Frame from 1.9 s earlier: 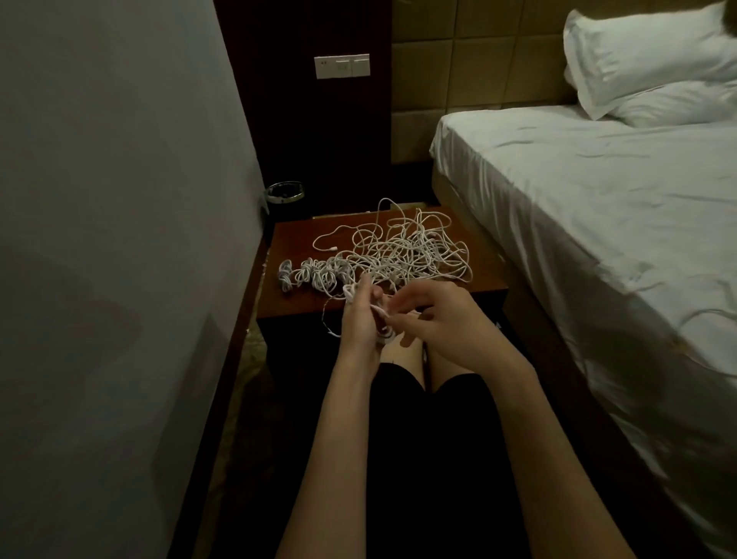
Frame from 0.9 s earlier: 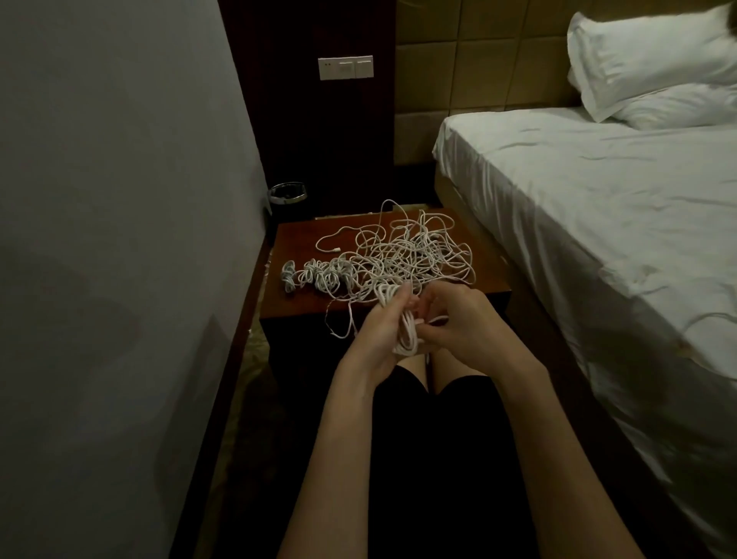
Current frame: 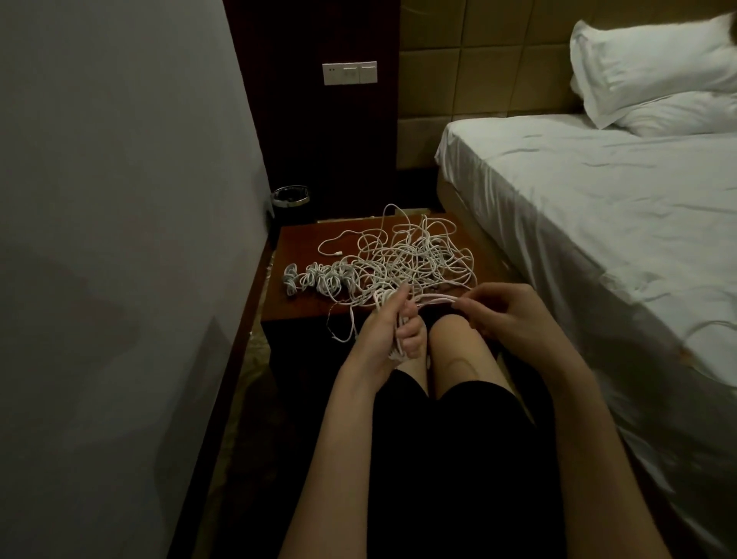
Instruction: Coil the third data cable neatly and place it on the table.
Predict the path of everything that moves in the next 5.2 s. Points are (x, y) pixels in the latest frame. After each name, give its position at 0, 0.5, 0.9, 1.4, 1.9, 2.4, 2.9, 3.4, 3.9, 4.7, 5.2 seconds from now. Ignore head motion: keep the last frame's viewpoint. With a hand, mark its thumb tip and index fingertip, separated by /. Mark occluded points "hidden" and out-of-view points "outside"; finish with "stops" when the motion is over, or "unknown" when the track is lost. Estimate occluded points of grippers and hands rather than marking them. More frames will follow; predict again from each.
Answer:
coiled white data cable: (400, 319) (391, 302) (384, 305) (402, 312) (409, 308) (408, 318) (431, 295) (427, 306) (421, 285) (426, 283) (448, 301)
left hand: (411, 283)/(407, 316) (426, 284)/(432, 315) (392, 279)/(406, 294) (385, 265)/(435, 298) (406, 270)/(440, 299) (400, 284)/(390, 323) (413, 255)/(422, 288) (415, 269)/(415, 292) (407, 249)/(410, 273) (405, 251)/(416, 274) (432, 267)/(446, 279)
right hand: (454, 299)/(451, 305) (406, 315)/(402, 331) (395, 326)/(390, 323) (404, 312)/(400, 307) (392, 323)/(384, 309) (403, 347)/(425, 366) (427, 293)/(412, 309) (435, 267)/(429, 299) (410, 295)/(419, 334) (418, 299)/(423, 343) (452, 274)/(436, 299)

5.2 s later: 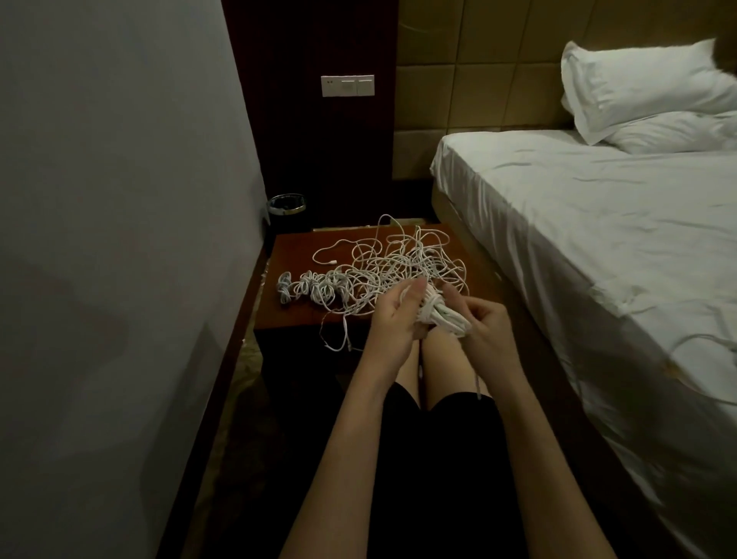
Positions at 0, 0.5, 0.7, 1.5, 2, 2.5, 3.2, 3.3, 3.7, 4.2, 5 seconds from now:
coiled white data cable: (438, 311) (403, 308) (427, 316) (436, 298) (417, 284) (420, 281) (426, 288) (435, 291) (439, 285) (440, 288) (429, 300)
left hand: (423, 278)/(436, 290) (395, 280)/(401, 300) (414, 282)/(418, 306) (430, 290)/(438, 291) (407, 277)/(410, 282) (424, 282)/(426, 285) (430, 294)/(442, 285) (439, 299)/(444, 289) (446, 287)/(436, 283) (455, 297)/(435, 293) (435, 299)/(438, 291)
right hand: (442, 285)/(426, 310) (408, 289)/(415, 330) (443, 284)/(434, 314) (432, 295)/(440, 292) (415, 304)/(420, 294) (434, 301)/(429, 288) (445, 289)/(442, 281) (443, 291)/(444, 276) (442, 294)/(442, 280) (446, 287)/(462, 268) (441, 291)/(440, 281)

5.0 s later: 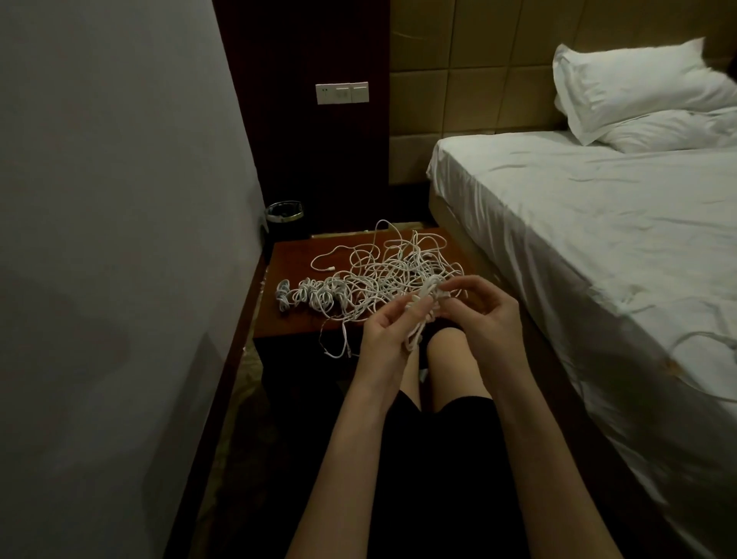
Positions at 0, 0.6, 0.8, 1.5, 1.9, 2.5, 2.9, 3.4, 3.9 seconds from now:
coiled white data cable: (426, 305) (417, 317) (418, 320) (428, 321) (430, 322) (438, 314) (413, 306) (378, 290) (317, 267)
left hand: (433, 304)/(435, 296) (422, 291)/(439, 294) (420, 293)/(442, 295) (421, 299)/(426, 284) (439, 299)/(442, 281) (439, 302)/(450, 284) (414, 303)/(404, 281) (369, 297)/(372, 284) (320, 279)/(320, 272)
right hand: (438, 296)/(437, 287) (425, 295)/(419, 288) (422, 297)/(421, 290) (431, 305)/(434, 309) (434, 300)/(436, 306) (450, 280)/(446, 277) (419, 308)/(423, 294) (383, 293)/(388, 278) (323, 280)/(325, 268)

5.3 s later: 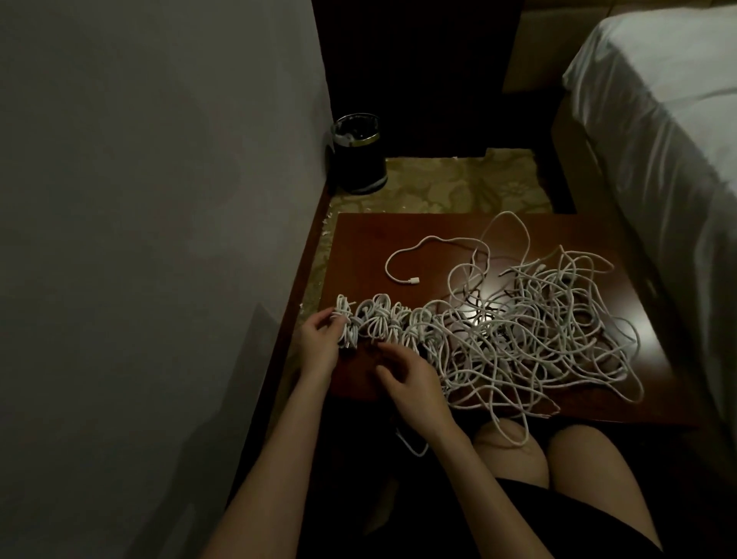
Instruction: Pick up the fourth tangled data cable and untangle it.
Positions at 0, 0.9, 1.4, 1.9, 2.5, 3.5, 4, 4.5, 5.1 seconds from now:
tangled white data cable: hidden (464, 375) (477, 328) (535, 209) (577, 199) (683, 135) (636, 203) (651, 218) outside
left hand: (343, 316)/(332, 309) (425, 362)/(430, 355) (466, 345)/(477, 340) (493, 336)/(490, 309) (530, 272)/(540, 299) (530, 284)/(525, 293) (571, 146)/(574, 149) (469, 303)/(498, 280) (536, 278)/(536, 298)
right hand: (377, 362)/(374, 339) (460, 378)/(457, 360) (476, 319)/(473, 320) (590, 194)/(584, 191) (585, 251)/(569, 256) (724, 130)/(704, 191) (669, 218)/(619, 240) (666, 214)/(634, 242) outside/(728, 202)

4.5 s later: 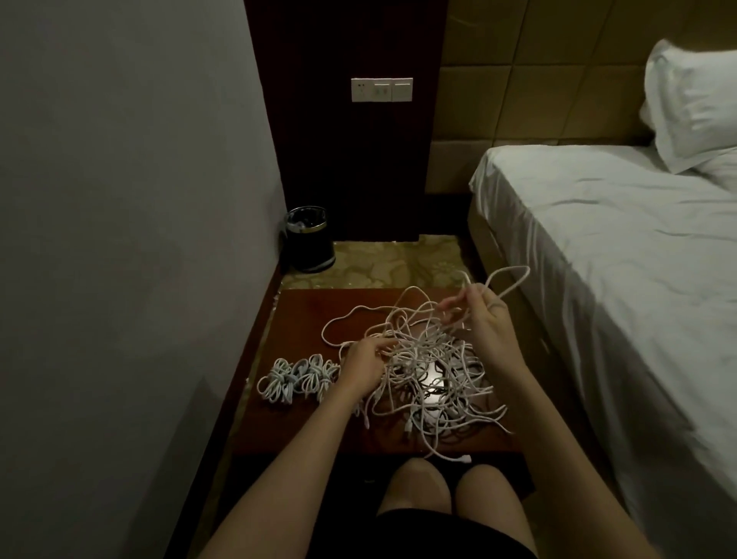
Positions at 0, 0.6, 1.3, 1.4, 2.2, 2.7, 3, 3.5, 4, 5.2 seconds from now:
tangled white data cable: (478, 288) (513, 259) (420, 313) (418, 316) (469, 250) (430, 269) (414, 321) (420, 373) (448, 291) (508, 241)
left hand: (377, 357)/(400, 338) (418, 333)/(421, 349) (408, 324)/(414, 316) (404, 318)/(414, 317) (396, 337)/(402, 344) (400, 304)/(403, 295) (396, 344)/(396, 315) (380, 338)/(377, 319) (418, 331)/(423, 340) (424, 310)/(431, 321)
right hand: (472, 285)/(455, 303) (491, 259)/(474, 278) (405, 316)/(422, 336) (406, 318)/(422, 342) (477, 242)/(454, 270) (444, 295)/(439, 285) (435, 348)/(436, 361) (415, 389)/(420, 379) (455, 272)/(451, 282) (498, 232)/(476, 259)

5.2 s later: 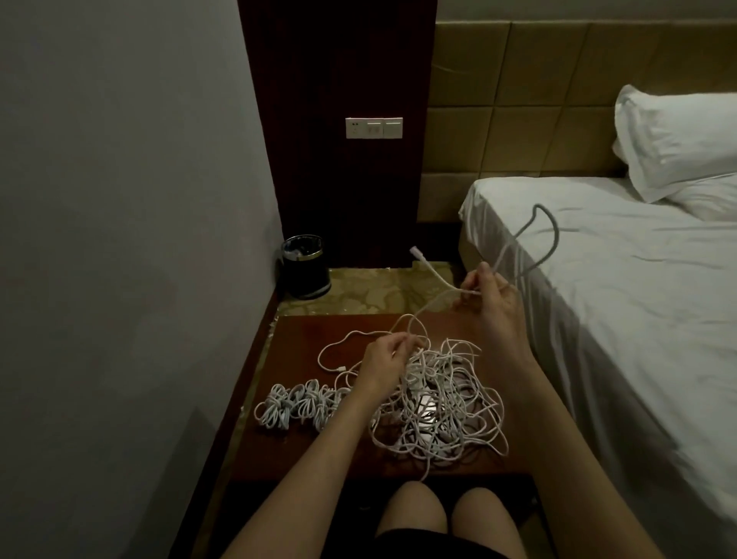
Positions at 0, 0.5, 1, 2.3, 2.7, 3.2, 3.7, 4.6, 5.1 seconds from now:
tangled white data cable: (489, 271) (444, 292) (502, 283) (498, 286) (449, 289) (483, 278) (486, 284) (442, 296) (484, 271)
left hand: (416, 335)/(422, 345) (446, 270)/(451, 278) (418, 354)/(428, 369) (413, 339)/(420, 348) (429, 295)/(441, 312) (424, 339)/(428, 343) (406, 328)/(413, 344) (434, 371)/(407, 367) (410, 329)/(415, 327)
right hand: (479, 263)/(460, 287) (418, 321)/(412, 335) (474, 269)/(455, 289) (484, 270)/(460, 277) (426, 290)/(423, 296) (462, 269)/(453, 273) (475, 277)/(466, 283) (445, 286)/(438, 299) (489, 260)/(470, 264)

